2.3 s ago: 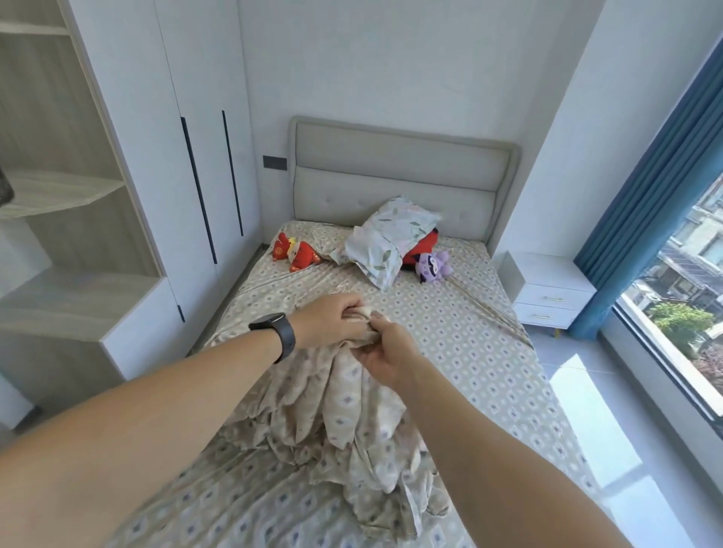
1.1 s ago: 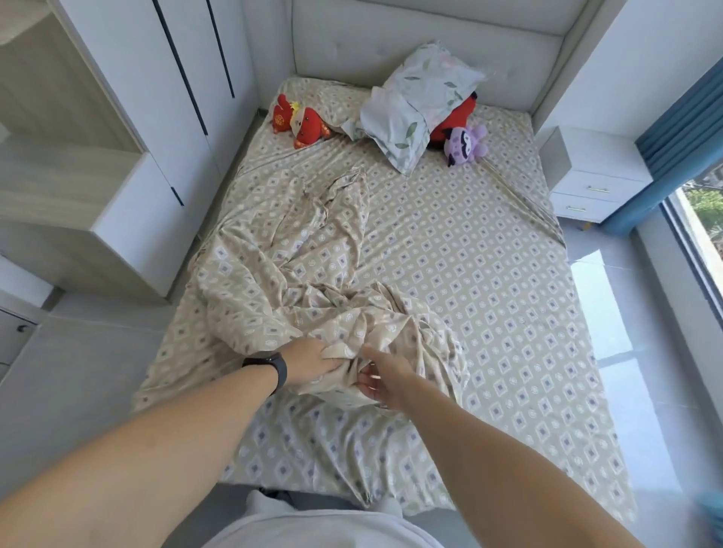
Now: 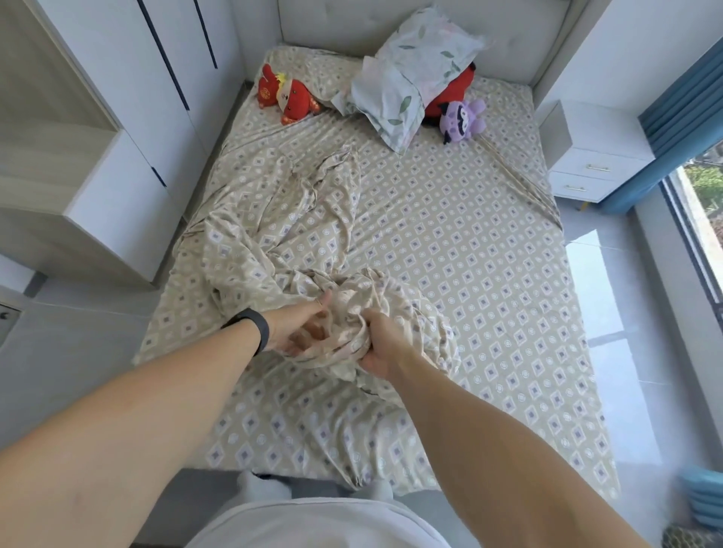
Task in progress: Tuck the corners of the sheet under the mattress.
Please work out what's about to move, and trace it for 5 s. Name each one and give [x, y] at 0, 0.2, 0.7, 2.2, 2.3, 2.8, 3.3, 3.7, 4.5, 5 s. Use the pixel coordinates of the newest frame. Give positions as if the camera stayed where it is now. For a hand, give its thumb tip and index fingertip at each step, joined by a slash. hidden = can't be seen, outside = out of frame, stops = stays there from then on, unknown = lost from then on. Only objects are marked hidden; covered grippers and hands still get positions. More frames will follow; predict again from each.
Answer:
beige diamond-patterned loose sheet: [322, 294] [327, 295] [334, 331] [294, 364] [289, 360] [314, 378] [293, 374] [300, 358] [380, 377] [411, 342]
left hand: [341, 293]/[331, 329] [342, 325]/[334, 338] [349, 318]/[337, 317] [266, 349]/[256, 348] [246, 329]/[242, 343] [337, 334]/[335, 334] [262, 364]/[269, 356] [264, 296]/[266, 279] [385, 260]/[404, 232] [399, 325]/[423, 262]
right hand: [353, 318]/[330, 321] [349, 337]/[326, 338] [348, 297]/[356, 312] [319, 335]/[309, 341] [338, 314]/[330, 328] [348, 306]/[352, 326] [328, 364]/[332, 360] [327, 103]/[327, 123] [391, 344]/[390, 326] [470, 141]/[451, 139]

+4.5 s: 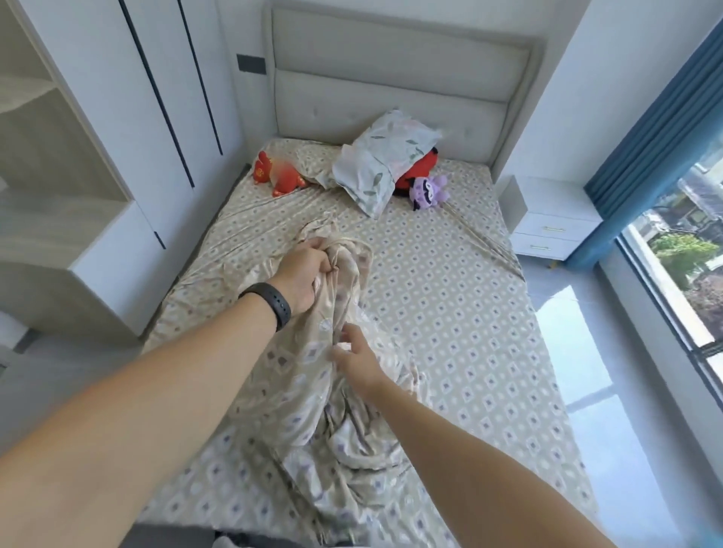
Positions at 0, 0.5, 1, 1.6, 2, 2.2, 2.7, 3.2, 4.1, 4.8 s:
beige diamond-patterned loose sheet: [316, 379] [348, 351] [344, 332] [365, 327] [387, 298] [384, 291] [408, 296] [403, 292] [400, 320] [433, 310]
left hand: [320, 277]/[332, 254] [337, 336]/[353, 280] [348, 250]/[349, 264] [362, 194]/[362, 211] [352, 98]/[350, 124] [311, 113]/[314, 141] [419, 184]/[425, 170] [347, 163]/[344, 157] [417, 215]/[416, 220] [460, 202]/[427, 205]
right hand: [327, 350]/[331, 338] [381, 189]/[369, 189] [393, 218]/[388, 222] [428, 233]/[416, 220] [484, 232]/[483, 228] [499, 204]/[497, 199] [478, 216]/[459, 165] [527, 208]/[511, 212] [486, 236]/[483, 246] [539, 231]/[551, 240]

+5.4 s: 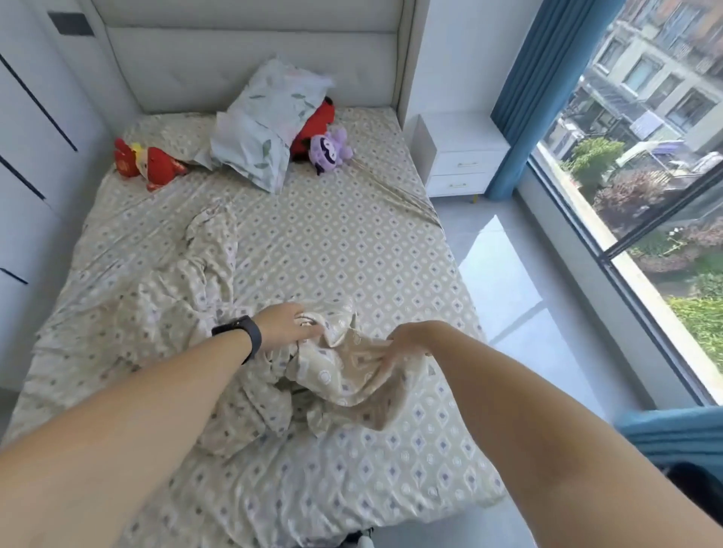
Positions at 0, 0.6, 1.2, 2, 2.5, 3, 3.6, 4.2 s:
beige diamond-patterned loose sheet: [265, 367] [342, 182] [317, 291] [315, 321] [308, 349] [258, 344] [143, 377] [94, 378]
left hand: [327, 326]/[309, 312] outside [400, 347]/[394, 345] [299, 345]/[299, 358] [307, 317]/[317, 317] [188, 327]/[192, 331] [88, 350]/[78, 346] outside
right hand: [382, 371]/[391, 359] outside [545, 340]/[538, 342] [470, 336]/[467, 338] [344, 337]/[344, 304] [364, 289]/[347, 281] [158, 310]/[148, 325] [120, 346]/[139, 293]

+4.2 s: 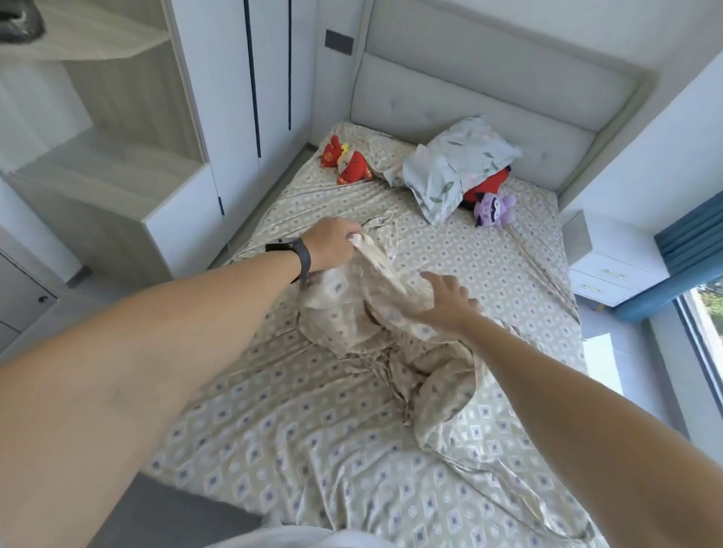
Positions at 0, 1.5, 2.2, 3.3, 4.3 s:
beige diamond-patterned loose sheet: [390, 333] [302, 364] [349, 364] [474, 398] [521, 433]
left hand: [345, 246]/[350, 250] [44, 403]/[43, 404] [342, 456]/[352, 453] [536, 497]/[541, 502] outside/[576, 518]
right hand: [408, 317]/[422, 282] [194, 431]/[178, 413] [434, 478]/[431, 480] [614, 510]/[600, 510] [612, 526]/[598, 527]

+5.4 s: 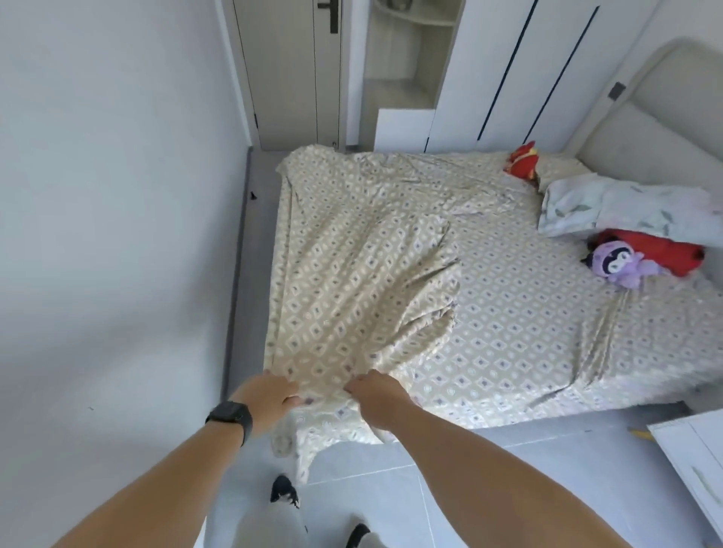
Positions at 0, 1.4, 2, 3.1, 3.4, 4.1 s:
beige diamond-patterned loose sheet: [361, 266] [449, 227] [430, 194] [469, 220] [459, 203] [493, 244]
left hand: [300, 391]/[284, 403] [379, 204]/[378, 222] [416, 259]/[413, 251] [464, 154]/[474, 168] [466, 123]/[457, 135] [514, 203]/[511, 215]
right hand: [372, 399]/[351, 390] [416, 301]/[422, 300] [397, 240]/[406, 225] [473, 175]/[478, 180] [504, 183]/[495, 187] [522, 200]/[517, 202]

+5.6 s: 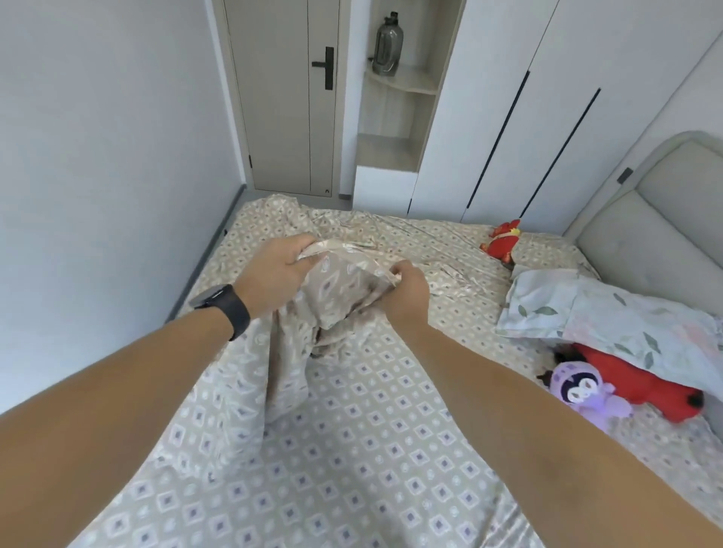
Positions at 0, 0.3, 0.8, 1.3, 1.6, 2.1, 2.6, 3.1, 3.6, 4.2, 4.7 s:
beige diamond-patterned loose sheet: [305, 311] [339, 304] [387, 315] [393, 365] [345, 339] [420, 329] [500, 334] [612, 375] [580, 338] [556, 348] [567, 365]
left hand: [321, 251]/[321, 260] [285, 249]/[294, 260] [385, 287]/[353, 237] [470, 277]/[472, 291] [327, 222]/[329, 230] [535, 339]/[512, 307] [608, 361]/[601, 375] [624, 282]/[624, 315] outside [591, 340]/[593, 342] outside/[722, 372]
right hand: [396, 292]/[390, 280] [460, 270]/[454, 265] [484, 209]/[467, 202] [486, 292]/[477, 279] [538, 315]/[535, 308] [557, 311]/[546, 299] [632, 350]/[622, 351] [684, 306]/[692, 290] [660, 331]/[621, 328] [677, 264]/[667, 261] outside

